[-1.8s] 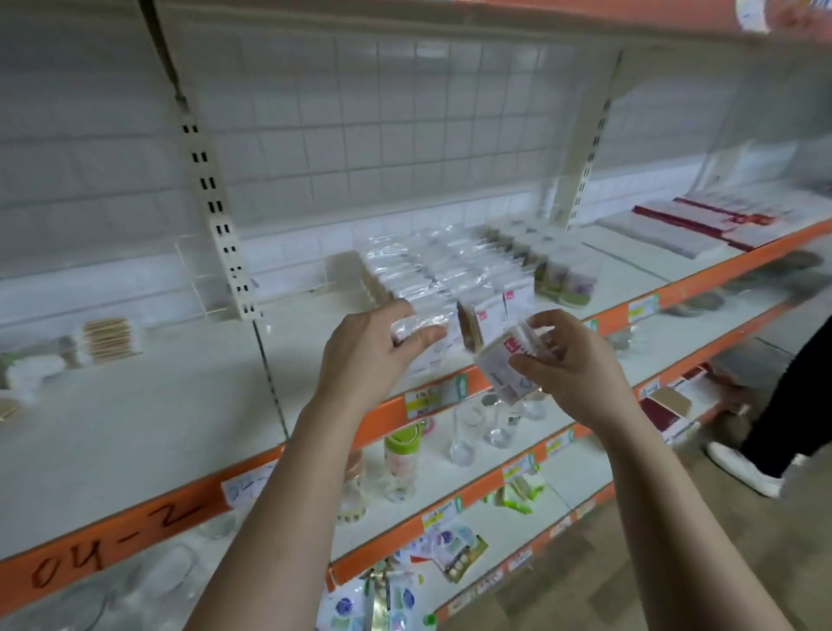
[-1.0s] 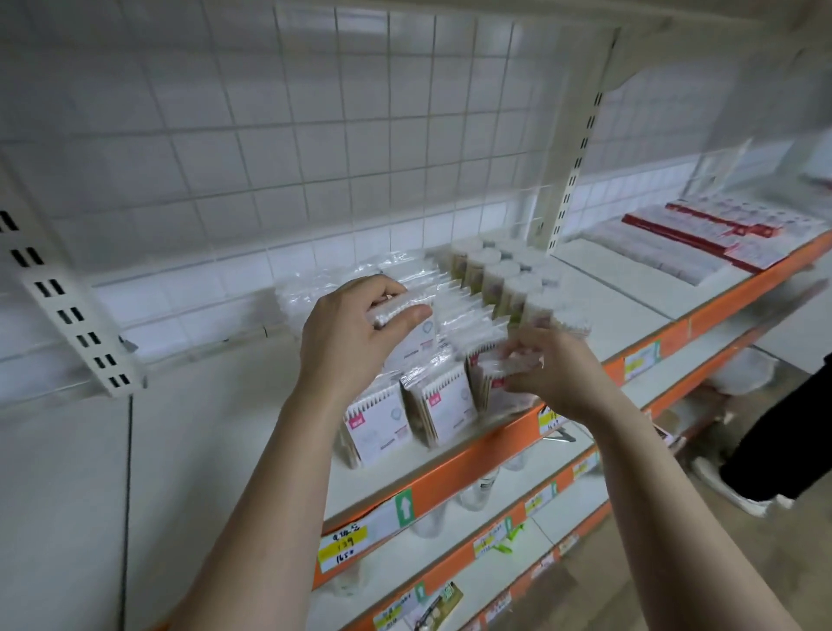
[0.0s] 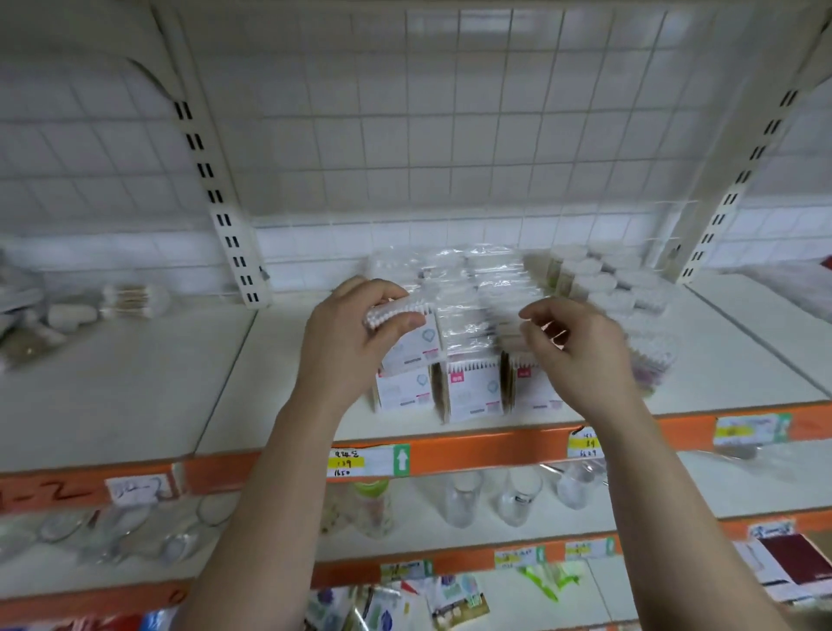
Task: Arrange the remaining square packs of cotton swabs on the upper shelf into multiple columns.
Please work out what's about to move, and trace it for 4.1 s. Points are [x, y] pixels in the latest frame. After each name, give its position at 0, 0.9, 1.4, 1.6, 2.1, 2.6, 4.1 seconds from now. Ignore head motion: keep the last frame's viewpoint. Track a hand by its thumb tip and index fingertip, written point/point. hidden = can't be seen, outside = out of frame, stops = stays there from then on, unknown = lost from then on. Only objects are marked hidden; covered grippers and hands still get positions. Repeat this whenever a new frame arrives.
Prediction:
square cotton swab pack with pink logo: [408, 338] [411, 397] [385, 410] [385, 410] hidden hidden hidden
left hand: [420, 314]/[406, 301] [415, 383]/[389, 340] [262, 380]/[263, 369] [135, 409]/[145, 396] outside outside outside
right hand: [529, 326]/[520, 317] [505, 344]/[494, 341] [391, 357]/[375, 351] [282, 380]/[268, 368] outside outside outside

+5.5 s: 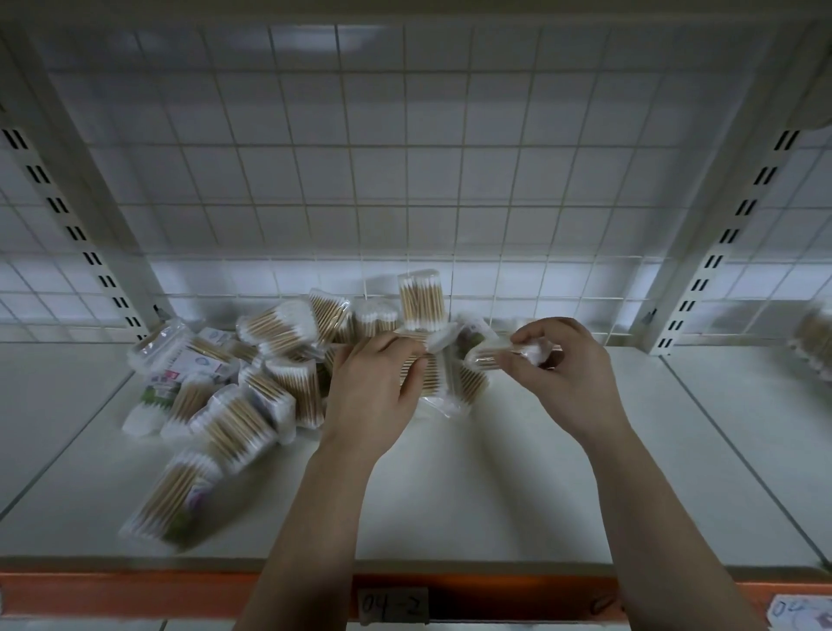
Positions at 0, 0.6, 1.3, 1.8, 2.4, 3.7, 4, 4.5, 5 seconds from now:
square cotton swab pack with pink logo: [504, 354] [509, 371] [536, 389] [536, 386] [532, 412] outside outside outside outside
heart-shaped cotton swab tub with green label: [422, 301] [422, 301] [435, 291] [432, 291] [437, 323] outside outside outside outside
left hand: [418, 361]/[421, 355] [425, 362]/[425, 356] [456, 302]/[420, 288] [444, 298]/[417, 282] [436, 332]/[423, 317] outside outside outside outside
right hand: [499, 358]/[512, 344] [515, 364]/[524, 348] [534, 367]/[541, 364] [533, 365]/[544, 366] [528, 390]/[538, 390] outside outside outside outside

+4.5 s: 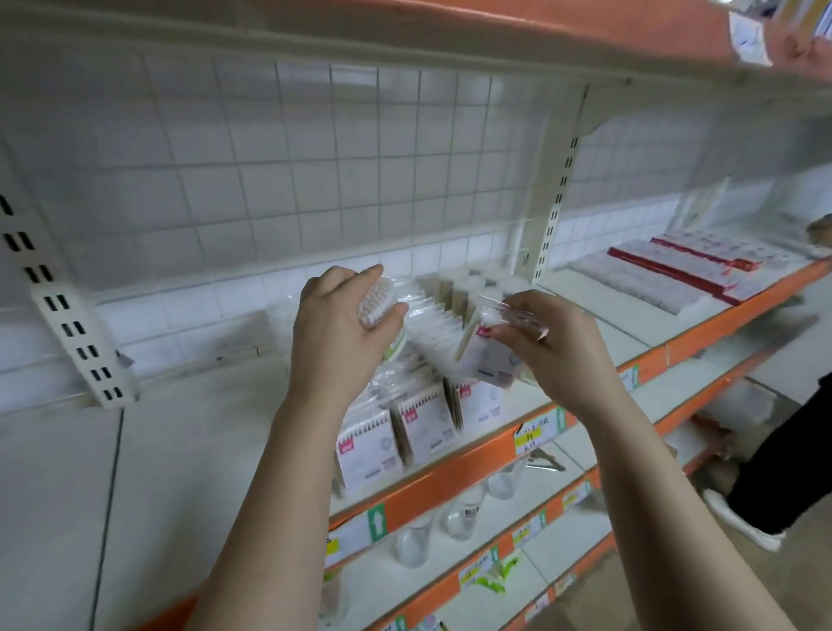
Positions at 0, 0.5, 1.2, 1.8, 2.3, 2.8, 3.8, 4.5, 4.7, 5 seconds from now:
square cotton swab pack with pink logo: [491, 346] [496, 279] [456, 256] [437, 291] [435, 294] [434, 294] hidden [442, 294] stops
heart-shaped cotton swab tub with green label: [382, 316] [422, 291] [441, 274] [432, 270] [431, 277] [427, 282] [510, 266] [604, 289] [595, 308] [581, 319]
left hand: [403, 303]/[379, 264] [436, 279]/[410, 252] [451, 262]/[420, 243] [445, 258]/[409, 243] [441, 266]/[411, 248] [436, 272]/[409, 252] [519, 269]/[494, 239] [616, 293]/[584, 273] [615, 309]/[570, 298] [589, 319]/[558, 296]
right hand: [493, 327]/[499, 312] [492, 268]/[494, 257] [449, 249]/[446, 239] [429, 285]/[426, 277] [427, 285]/[423, 280] [438, 284]/[422, 279] [496, 253]/[491, 254] [578, 284]/[570, 283] [580, 306]/[570, 302] [578, 321]/[568, 317]

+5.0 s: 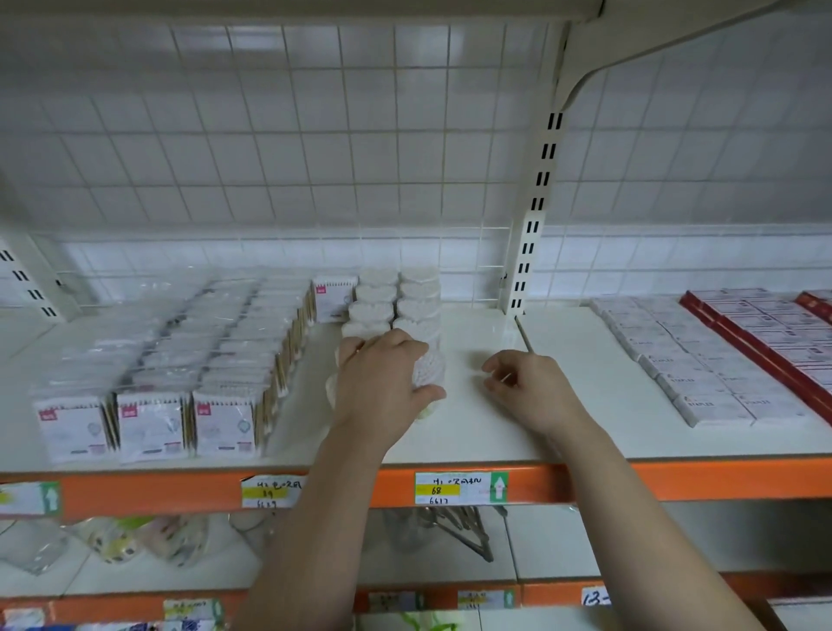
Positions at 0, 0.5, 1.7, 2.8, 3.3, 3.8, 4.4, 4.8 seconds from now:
left hand: [449, 381]/[429, 338] [423, 372]/[418, 336] [52, 488]/[55, 455] outside outside outside outside outside
right hand: [488, 381]/[483, 370] [490, 394]/[481, 383] [157, 409]/[134, 402] outside outside outside outside outside

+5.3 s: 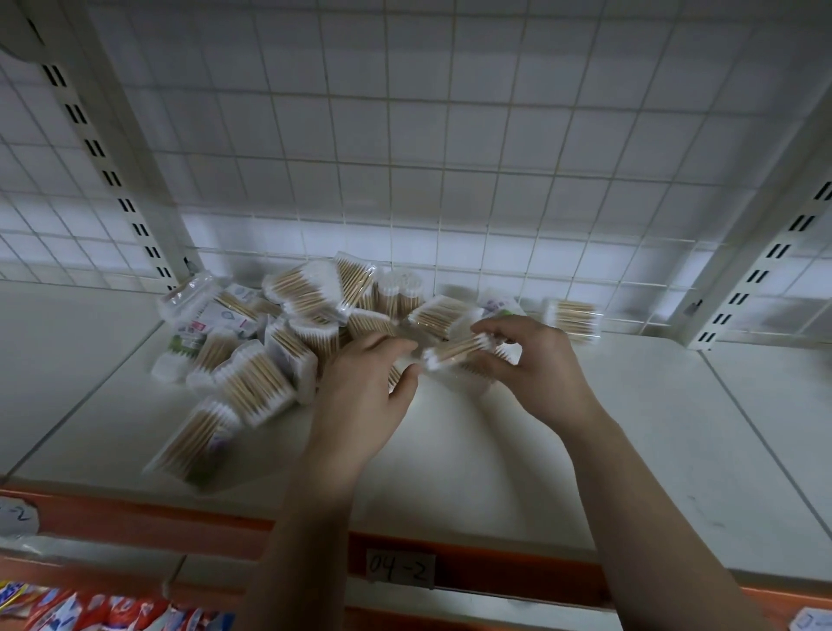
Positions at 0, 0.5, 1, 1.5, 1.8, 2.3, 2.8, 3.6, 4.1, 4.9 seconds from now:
square cotton swab pack with pink logo: [462, 351] [531, 354] [563, 369] [577, 368] [632, 399] outside outside outside outside outside
square cotton swab pack with pink logo: [442, 316] [442, 316] [471, 319] [477, 311] [534, 353] outside outside outside outside outside
left hand: [415, 364]/[415, 347] [453, 334]/[450, 314] [494, 342]/[467, 309] [478, 291]/[474, 276] [539, 327]/[539, 312] outside outside outside outside outside
right hand: [474, 352]/[470, 330] [545, 315]/[542, 325] [563, 343]/[566, 334] [574, 346]/[595, 354] [633, 376]/[638, 369] outside outside outside outside outside

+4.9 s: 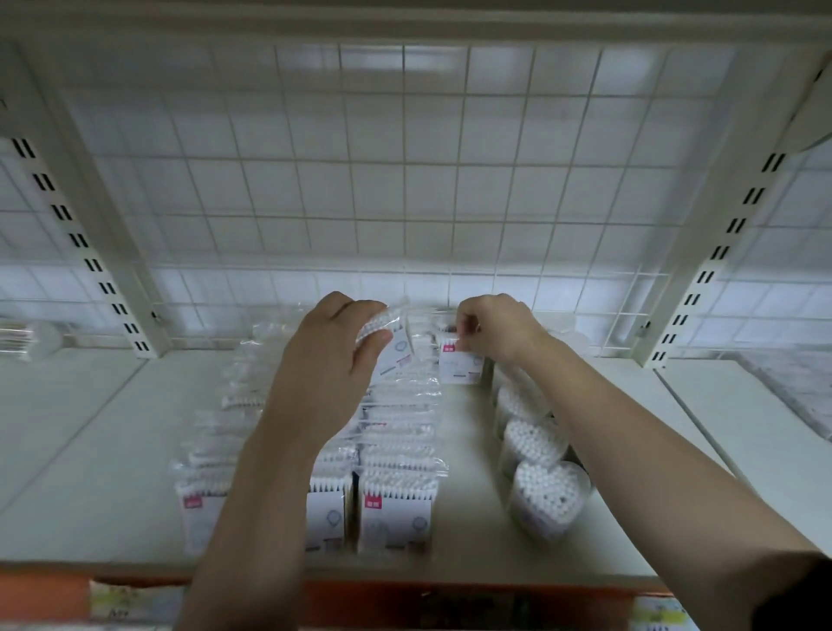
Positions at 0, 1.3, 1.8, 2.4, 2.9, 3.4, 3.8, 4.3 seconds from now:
square cotton swab pack with pink logo: [387, 346] [410, 350] [479, 325] [467, 368] [467, 361] [461, 365] [461, 365] hidden
left hand: [381, 327]/[381, 305] [408, 327]/[406, 302] [483, 317]/[476, 299] [472, 362]/[470, 339] [464, 348]/[470, 320] [394, 327]/[388, 317] [43, 450]/[37, 430] outside
right hand: [461, 342]/[463, 335] [467, 325]/[467, 315] [532, 324]/[523, 332] [543, 335]/[533, 340] [542, 342]/[533, 347] [451, 332]/[445, 329] [143, 413]/[138, 405] outside

